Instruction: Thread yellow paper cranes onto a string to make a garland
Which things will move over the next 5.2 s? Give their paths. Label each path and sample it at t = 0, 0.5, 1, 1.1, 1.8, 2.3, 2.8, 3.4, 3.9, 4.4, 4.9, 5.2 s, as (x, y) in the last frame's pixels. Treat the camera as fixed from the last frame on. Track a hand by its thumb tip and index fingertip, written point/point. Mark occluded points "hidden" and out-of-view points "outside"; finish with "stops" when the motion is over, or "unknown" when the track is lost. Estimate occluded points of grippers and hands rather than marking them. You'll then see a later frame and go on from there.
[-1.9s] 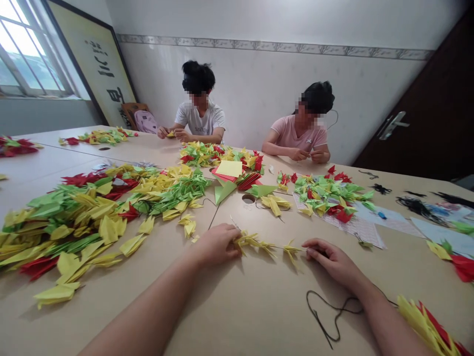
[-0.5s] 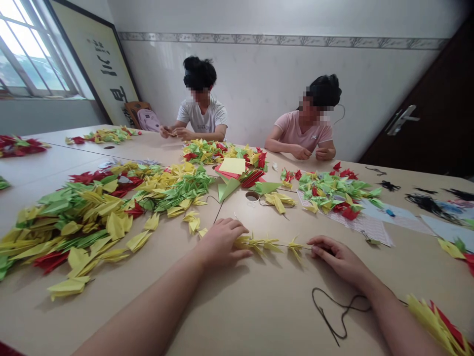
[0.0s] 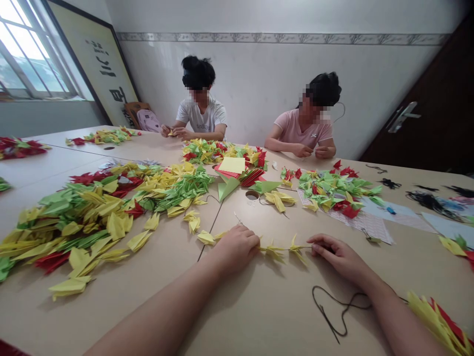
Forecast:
string of yellow paper cranes: (241, 242) (240, 242) (242, 241) (242, 241) (243, 240) (243, 239) (244, 239) (235, 238) (232, 236) (231, 234) (237, 236) (241, 236)
left hand: (257, 247)/(257, 252) (255, 246)/(261, 247) (249, 243)/(253, 243) (248, 242)/(252, 243) (248, 243)/(252, 243) (248, 241)/(252, 241) (255, 249)/(257, 230) (276, 251)/(272, 254) (266, 245)/(274, 243) (264, 246)/(272, 242) (286, 244)/(282, 239) (295, 254)/(291, 245)

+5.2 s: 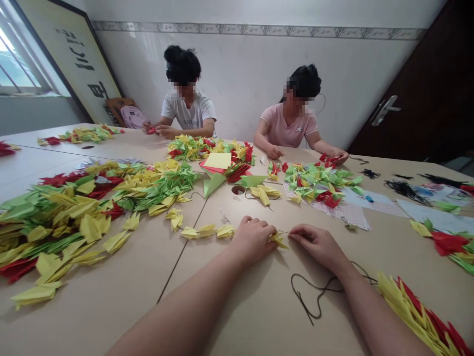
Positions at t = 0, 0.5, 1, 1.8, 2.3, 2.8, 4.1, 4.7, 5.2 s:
string of yellow paper cranes: (224, 231) (225, 232) (225, 232) (225, 232) (225, 232) (225, 232) (243, 227) stops
left hand: (277, 245)/(273, 237) (275, 241)/(271, 240) (270, 237)/(272, 233) (273, 239)/(269, 239) (271, 238)/(268, 240) (289, 249)/(281, 228) (177, 217)/(180, 208) (180, 212)/(184, 205) (181, 219)/(183, 221)
right hand: (293, 234)/(289, 235) (292, 235)/(290, 236) (293, 236)/(290, 236) (294, 235)/(293, 233) (298, 233)/(298, 230) (297, 232)/(296, 230) (319, 220)/(326, 216) stops

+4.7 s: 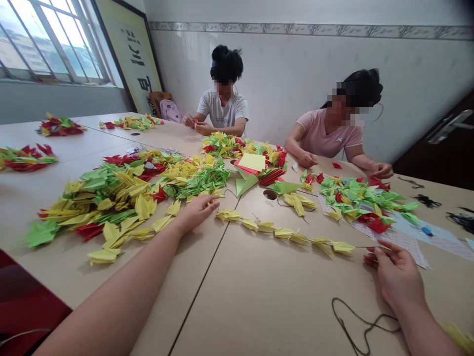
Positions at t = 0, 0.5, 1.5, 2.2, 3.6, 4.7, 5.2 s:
string of yellow paper cranes: (280, 232) (280, 232) (286, 225) (283, 234) (281, 237) (276, 239) (272, 238)
left hand: (219, 205)/(220, 199) (217, 213)/(217, 214) (215, 201)/(212, 204) (214, 224)/(224, 212) (231, 233)/(230, 225) (235, 228)/(235, 219) (233, 237)/(229, 232)
right hand: (370, 244)/(378, 243) (366, 245)/(377, 242) (393, 250)/(401, 246) (375, 249)/(377, 244) (370, 248)/(372, 243) (358, 247)/(358, 243) (358, 246)/(359, 244)

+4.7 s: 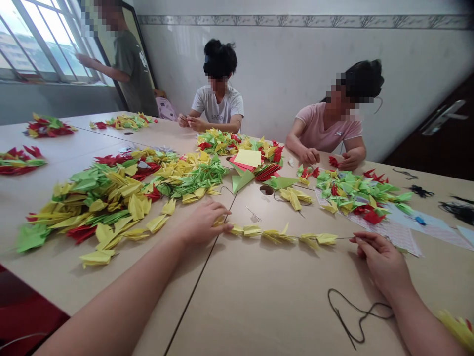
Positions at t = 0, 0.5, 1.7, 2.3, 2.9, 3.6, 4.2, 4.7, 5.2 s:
string of yellow paper cranes: (273, 234) (269, 233) (268, 236) (258, 235) (257, 230) (254, 235) (252, 235) (249, 229) (254, 228)
left hand: (231, 225)/(231, 216) (230, 234)/(226, 229) (252, 235)/(247, 237) (258, 243)/(255, 231) (256, 232)/(254, 229) (279, 235)/(275, 239) (272, 235)/(267, 236) (293, 242)/(286, 245) (321, 243)/(311, 216)
right hand: (353, 239)/(354, 235) (353, 238)/(354, 236) (352, 237)/(352, 235) (339, 241)/(338, 238) (339, 239)/(338, 237) (339, 240)/(336, 236) (337, 241)/(335, 238) (340, 239)/(335, 237) (341, 238)/(336, 236)

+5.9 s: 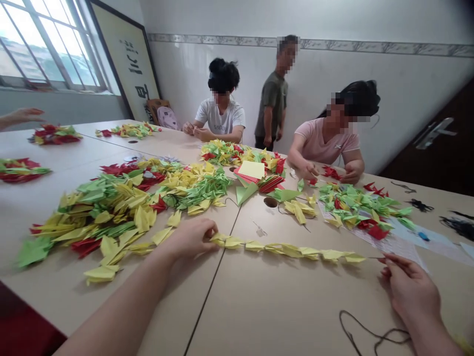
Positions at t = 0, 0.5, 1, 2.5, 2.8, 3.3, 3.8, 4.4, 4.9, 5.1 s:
string of yellow paper cranes: (285, 249) (290, 248) (288, 248) (282, 240) (284, 239) (284, 239) (280, 239) stops
left hand: (217, 246)/(214, 237) (225, 237)/(222, 227) (229, 243)/(229, 226) (228, 234)/(229, 235) (233, 241)/(234, 234) (227, 231)/(224, 232) (228, 234)/(226, 234) (236, 238)/(234, 240) (234, 241)/(230, 239) (230, 234)/(226, 235)
right hand: (380, 258)/(387, 256) (394, 262)/(403, 263) (387, 260)/(386, 259) (243, 239)/(239, 239) (244, 236)/(243, 237) (242, 236)/(243, 227) (239, 240)/(241, 240) (237, 236)/(239, 232) (248, 229)/(244, 223) (248, 232)/(246, 223)

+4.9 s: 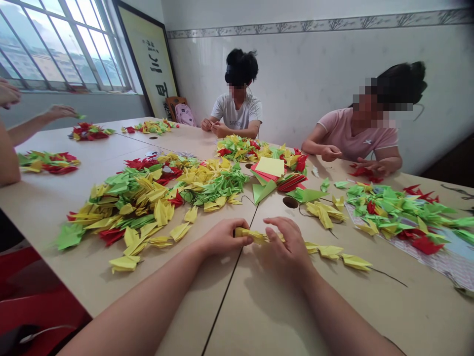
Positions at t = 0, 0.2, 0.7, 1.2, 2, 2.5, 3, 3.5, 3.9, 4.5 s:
string of yellow paper cranes: (305, 247) (302, 246) (299, 244) (293, 244) (280, 241) (271, 239) (269, 239) (264, 235) (259, 237) (258, 236)
left hand: (253, 241)/(249, 239) (248, 233)/(244, 233) (249, 226)/(243, 228) (247, 234)/(245, 235) (253, 233)/(240, 241) (248, 233)/(239, 240) (252, 239)/(246, 244) (247, 226)/(241, 234) (250, 240)/(245, 246) (250, 233)/(241, 239)
right hand: (268, 230)/(263, 223) (268, 233)/(266, 223) (265, 234)/(264, 234) (259, 238)/(260, 240) (261, 236)/(263, 227) (259, 241)/(259, 240) (260, 239)/(258, 235) (263, 239)/(261, 240) (257, 239)/(259, 240) (258, 240)/(260, 232)

